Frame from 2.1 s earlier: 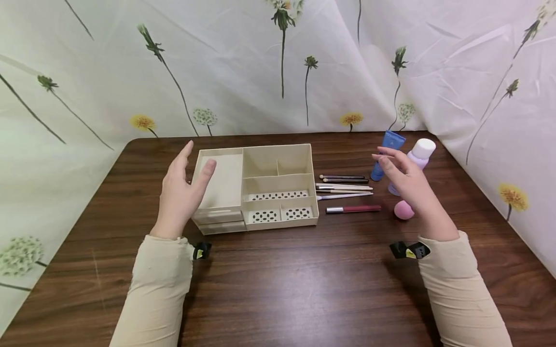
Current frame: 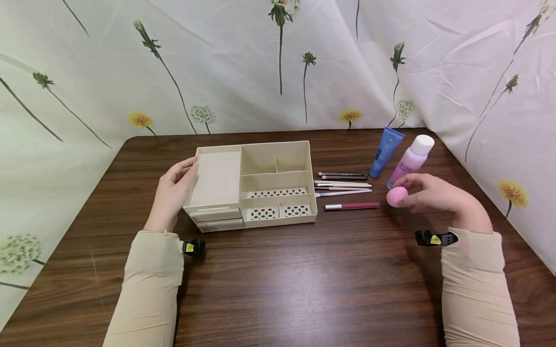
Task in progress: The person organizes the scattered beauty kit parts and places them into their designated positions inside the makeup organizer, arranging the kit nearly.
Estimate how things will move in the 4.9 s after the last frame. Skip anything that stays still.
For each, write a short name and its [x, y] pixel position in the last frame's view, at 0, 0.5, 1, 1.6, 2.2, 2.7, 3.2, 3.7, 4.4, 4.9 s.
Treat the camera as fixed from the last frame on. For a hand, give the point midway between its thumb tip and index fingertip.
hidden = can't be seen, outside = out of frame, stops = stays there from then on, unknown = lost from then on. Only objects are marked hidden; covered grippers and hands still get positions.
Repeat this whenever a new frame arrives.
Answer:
pink makeup sponge: [397, 197] [379, 183] [363, 172] [341, 169] [313, 170] [294, 178] [282, 186] [272, 192] [266, 204] [264, 206]
right hand: [383, 196] [366, 182] [352, 173] [331, 169] [303, 171] [284, 180] [272, 188] [261, 193] [254, 205] [253, 207]

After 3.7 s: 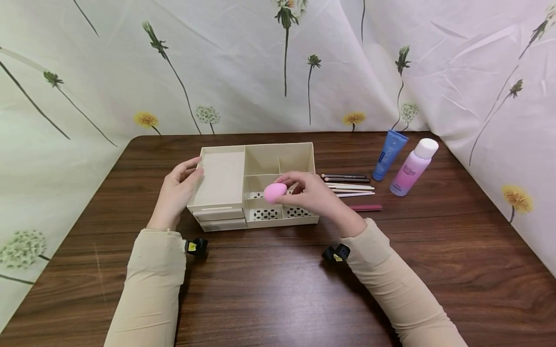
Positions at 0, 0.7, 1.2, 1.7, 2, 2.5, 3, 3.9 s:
pink makeup sponge: [275, 193] [269, 204] [268, 207] [267, 210] [257, 210] stops
right hand: [264, 193] [257, 206] [256, 207] [257, 211] [258, 210] [261, 206] [265, 199] [309, 195]

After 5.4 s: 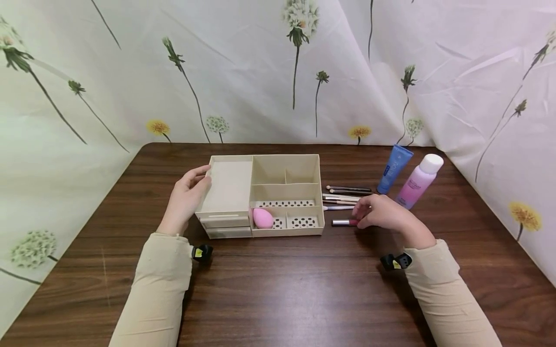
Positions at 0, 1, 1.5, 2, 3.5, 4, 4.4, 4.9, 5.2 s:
red makeup pencil with silver cap: [356, 223] [359, 224] [357, 224] [351, 216] [307, 197] [292, 195] [287, 194] [283, 197] [283, 199]
right hand: [344, 221] [345, 225] [344, 226] [339, 218] [293, 200] [277, 198] [271, 197] stops

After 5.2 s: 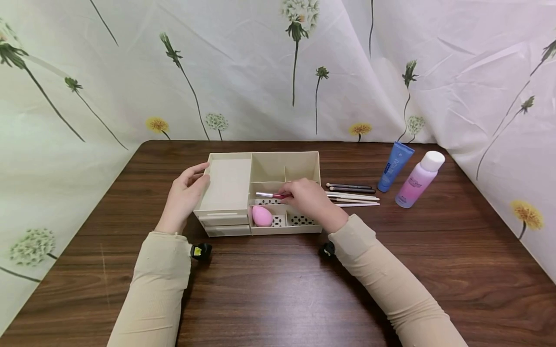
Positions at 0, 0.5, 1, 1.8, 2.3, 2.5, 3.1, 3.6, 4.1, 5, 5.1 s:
blue cosmetic tube: [395, 166] [395, 166] [395, 166] [395, 166] [395, 166] [395, 166] [395, 166] [395, 166] [395, 166] [386, 165] [384, 165]
right hand: [268, 198] [269, 198] [272, 196] [276, 191] [290, 174] [299, 166] [329, 149] [359, 139] [374, 139] [378, 146] [376, 147]

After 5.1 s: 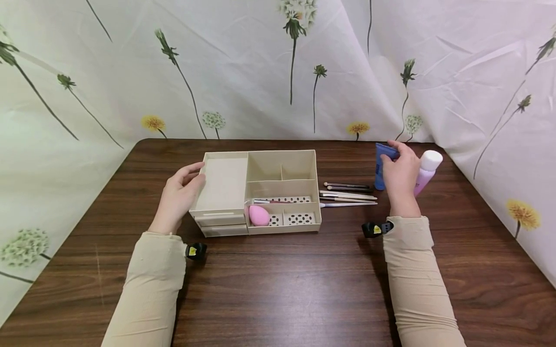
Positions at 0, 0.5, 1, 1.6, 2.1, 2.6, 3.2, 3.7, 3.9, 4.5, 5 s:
blue cosmetic tube: [382, 165] [379, 165] [378, 164] [372, 157] [367, 152] [363, 147] [353, 140] [329, 145] [319, 145] [291, 150] [278, 158]
right hand: [375, 147] [370, 152] [368, 152] [363, 146] [364, 143] [360, 138] [351, 133] [328, 138] [317, 138] [289, 143] [271, 148]

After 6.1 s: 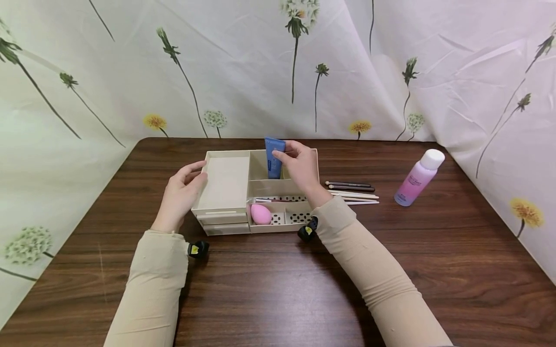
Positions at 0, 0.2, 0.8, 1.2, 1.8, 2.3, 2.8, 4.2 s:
right hand: [264, 149] [262, 151] [264, 152] [272, 145] [283, 148] [296, 151] [311, 150] [382, 133]

